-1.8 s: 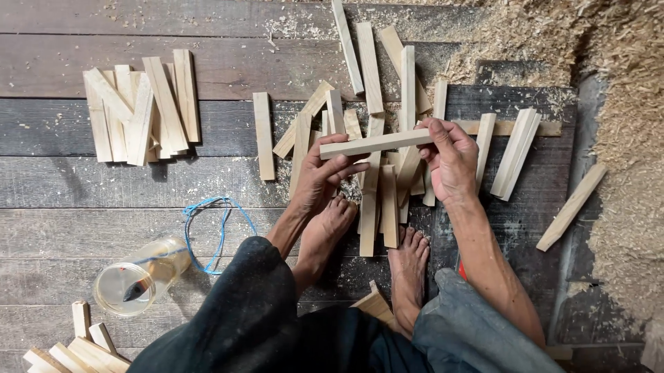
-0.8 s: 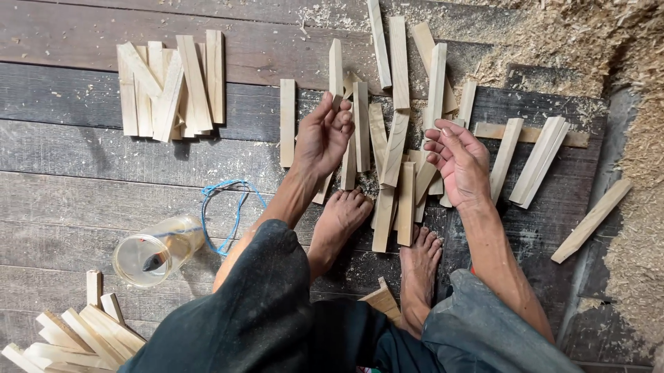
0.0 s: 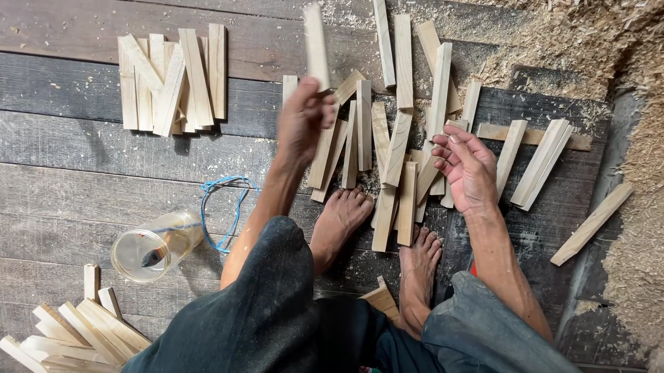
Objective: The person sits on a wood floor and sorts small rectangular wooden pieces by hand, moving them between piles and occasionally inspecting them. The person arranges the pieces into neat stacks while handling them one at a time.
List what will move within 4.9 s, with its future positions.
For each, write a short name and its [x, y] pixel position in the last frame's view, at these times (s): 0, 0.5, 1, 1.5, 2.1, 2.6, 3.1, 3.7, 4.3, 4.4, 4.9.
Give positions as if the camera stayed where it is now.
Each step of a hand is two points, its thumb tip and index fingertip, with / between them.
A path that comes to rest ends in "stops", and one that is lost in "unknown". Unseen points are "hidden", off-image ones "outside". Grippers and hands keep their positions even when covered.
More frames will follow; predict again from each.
pale wooden slat: [316, 49] [228, 98] stops
pale wooden slat: [289, 91] [289, 91] [292, 111] [287, 119] [250, 104] [226, 87] [232, 84] [197, 88] stops
tan wooden slat: [323, 155] [323, 155] [323, 155] [323, 155] [323, 155] [323, 155] [323, 155] [324, 137] [325, 140] [326, 141] [333, 142]
left hand: [310, 78]/[313, 85] [274, 136]/[263, 128] [300, 141]/[296, 138] [290, 142]/[295, 136] [244, 132]/[252, 120] [226, 114]/[234, 105] [251, 94]/[240, 70] [333, 169]/[316, 166] [337, 183]/[317, 169] [330, 184]/[322, 175] [342, 175]/[338, 172]
right hand: [452, 138]/[447, 128] [425, 155]/[423, 143] [379, 184]/[378, 174] [379, 183]/[378, 174] [382, 184]/[380, 176] [383, 186]/[382, 176] [381, 189]/[379, 176] [380, 190]/[379, 180] stops

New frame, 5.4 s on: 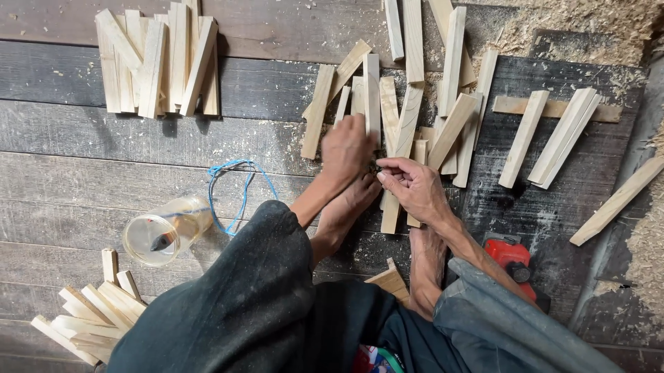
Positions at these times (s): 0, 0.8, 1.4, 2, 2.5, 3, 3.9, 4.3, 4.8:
pale wooden slat: [342, 107] [340, 122] stops
pale wooden slat: [408, 122] [408, 122] [408, 122] [408, 122] [408, 122] [413, 116] [406, 129] [397, 139] [401, 161]
pale wooden slat: [389, 112] [398, 115] [401, 79] stops
tan wooden slat: [418, 181] [415, 179] [418, 161] [440, 155] [416, 141] [393, 120] [391, 125] stops
pale wooden slat: [391, 210] [391, 210] [406, 132] [400, 108] [406, 114] stops
left hand: [367, 131]/[358, 121] [367, 152]/[352, 119] [401, 187]/[392, 162] [385, 140]/[375, 106] [392, 143]/[392, 118] [386, 154]/[389, 150] [402, 150]/[396, 145] [397, 166]/[394, 155] [400, 175]/[395, 168]
right hand: [383, 176]/[379, 164] [397, 208]/[415, 164] [405, 190]/[413, 173] [418, 184]/[427, 191] [410, 155]/[413, 147] [413, 162]/[421, 139] [379, 202]/[396, 180] [397, 203]/[431, 160] [403, 188]/[420, 164]

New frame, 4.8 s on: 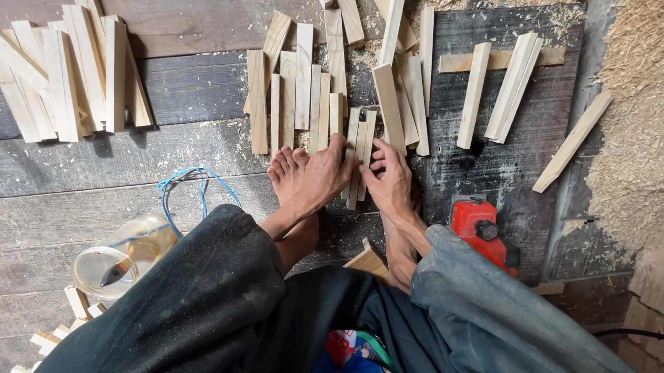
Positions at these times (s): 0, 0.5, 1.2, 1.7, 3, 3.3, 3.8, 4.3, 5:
pale wooden slat: [418, 106] [418, 106] [418, 106] [418, 106] [418, 106] [418, 106] [419, 108] [343, 123] [334, 129]
pale wooden slat: hidden hidden hidden hidden [395, 135] [395, 135] [395, 135] [395, 135] [379, 156]
pale wooden slat: [366, 150] [370, 153] [355, 143] [346, 142] [395, 149] [382, 146] stops
left hand: [355, 157]/[349, 151] [346, 159]/[337, 145] [347, 138]/[355, 129] [340, 136]/[349, 124] [371, 156]/[376, 126] [375, 161]/[381, 134] [368, 154]/[373, 132] [363, 137]/[359, 117] [327, 125]/[341, 117]
right hand: [364, 169]/[376, 141] [361, 178]/[373, 160] [368, 173]/[365, 151] [359, 183]/[360, 160] [375, 178]/[383, 158] [379, 169]/[382, 152] [418, 147]/[427, 134] [355, 182]/[362, 164] [378, 177]/[381, 164]

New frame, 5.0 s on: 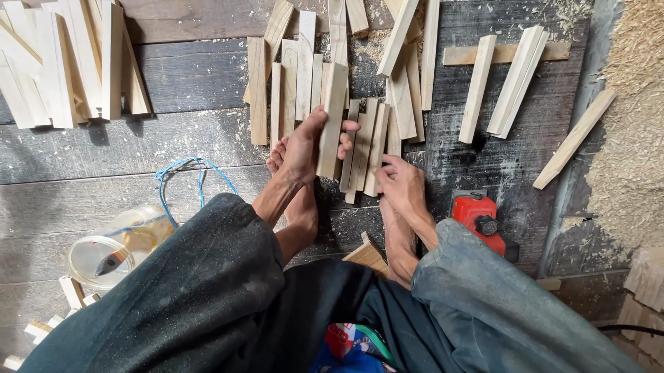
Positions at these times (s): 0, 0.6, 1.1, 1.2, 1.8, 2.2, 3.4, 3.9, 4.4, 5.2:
pale wooden slat: [332, 120] [339, 118] [337, 124] [336, 125] [338, 122] [357, 120] [355, 124] [354, 125] [275, 67] [204, 121]
pale wooden slat: [378, 148] [355, 131] [356, 129] [355, 129] [355, 132] [366, 124] [363, 124] [362, 125] [287, 68] [212, 122]
whitish wooden slat: [397, 37] [397, 37] [397, 37] [397, 37] [397, 37] [397, 37] [397, 37] [397, 37] [397, 37] [411, 39]
left hand: [326, 115]/[340, 107] [356, 129]/[350, 109] [351, 127]/[349, 110] [348, 126]/[349, 111] [350, 128]/[349, 103] [357, 132]/[352, 105] [354, 134]/[354, 115] [358, 138]/[354, 115] [289, 100]/[276, 78] [312, 110]/[308, 86]
right hand: [376, 169]/[379, 157] [363, 167]/[363, 144] [363, 169]/[368, 140] [369, 167]/[367, 142] [356, 176]/[362, 145] [361, 166]/[371, 137] [363, 167]/[371, 138] [361, 168]/[368, 139] [376, 162]/[375, 141] [389, 145]/[404, 122]

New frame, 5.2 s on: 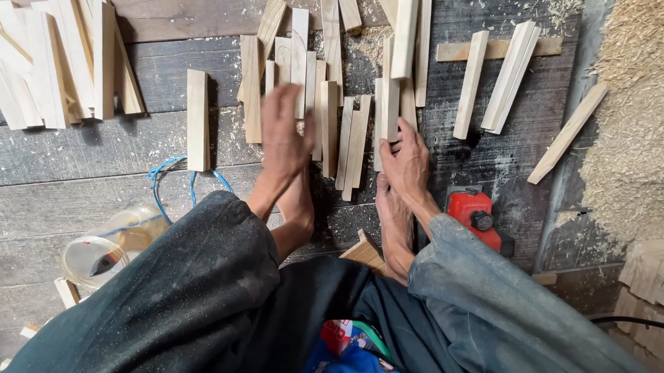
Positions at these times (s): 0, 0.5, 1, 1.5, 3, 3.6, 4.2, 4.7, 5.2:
tan wooden slat: [390, 93] [389, 109] [394, 108] [384, 116] [396, 97] stops
whitish wooden slat: [405, 37] [379, 12] stops
pale wooden slat: [423, 53] [423, 53] [423, 53] [423, 53] [414, 58] [420, 60] [410, 85] [403, 95] [403, 95]
pale wooden slat: [471, 85] [471, 85] [471, 85] [471, 85] [471, 85] [471, 85] [471, 85] [471, 85] [440, 87]
left hand: [307, 109]/[303, 85] [346, 183]/[362, 149] [354, 181]/[359, 137] [355, 172]/[358, 132] [379, 155]/[401, 134] [383, 153]/[390, 137] [385, 146]/[392, 112] [389, 168]/[397, 122] [391, 157]/[394, 117]
right hand: [385, 143]/[400, 121] [372, 159]/[395, 122] [380, 155]/[396, 129] [374, 157]/[384, 145] [407, 114]/[413, 90] [394, 136]/[410, 90] [390, 149]/[394, 120] [407, 154]/[401, 140] [428, 131]/[437, 121]

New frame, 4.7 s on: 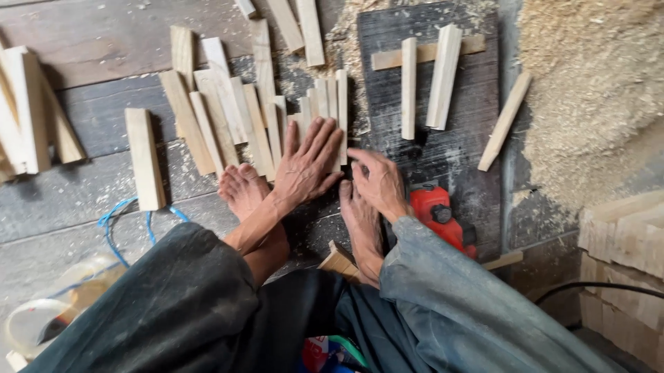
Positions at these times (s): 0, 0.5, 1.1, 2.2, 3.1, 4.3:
pale wooden slat: [409, 88] [377, 92] [330, 112] hidden hidden hidden
whitish wooden slat: [440, 77] [440, 77] [440, 77] [440, 77] [300, 117] [246, 109]
whitish wooden slat: [449, 79] [449, 79] [449, 79] [449, 79] [312, 117] [325, 109]
left hand: [343, 175]/[341, 131] [342, 165]/[338, 127] [325, 136]/[324, 110] [29, 113]/outside [302, 116]/[301, 107] [240, 105]/[259, 87]
right hand: [358, 160]/[350, 147] [374, 135]/[381, 125] [340, 145]/[329, 147] [417, 103]/[462, 84] [330, 156]/[328, 133] [346, 145]/[337, 129]

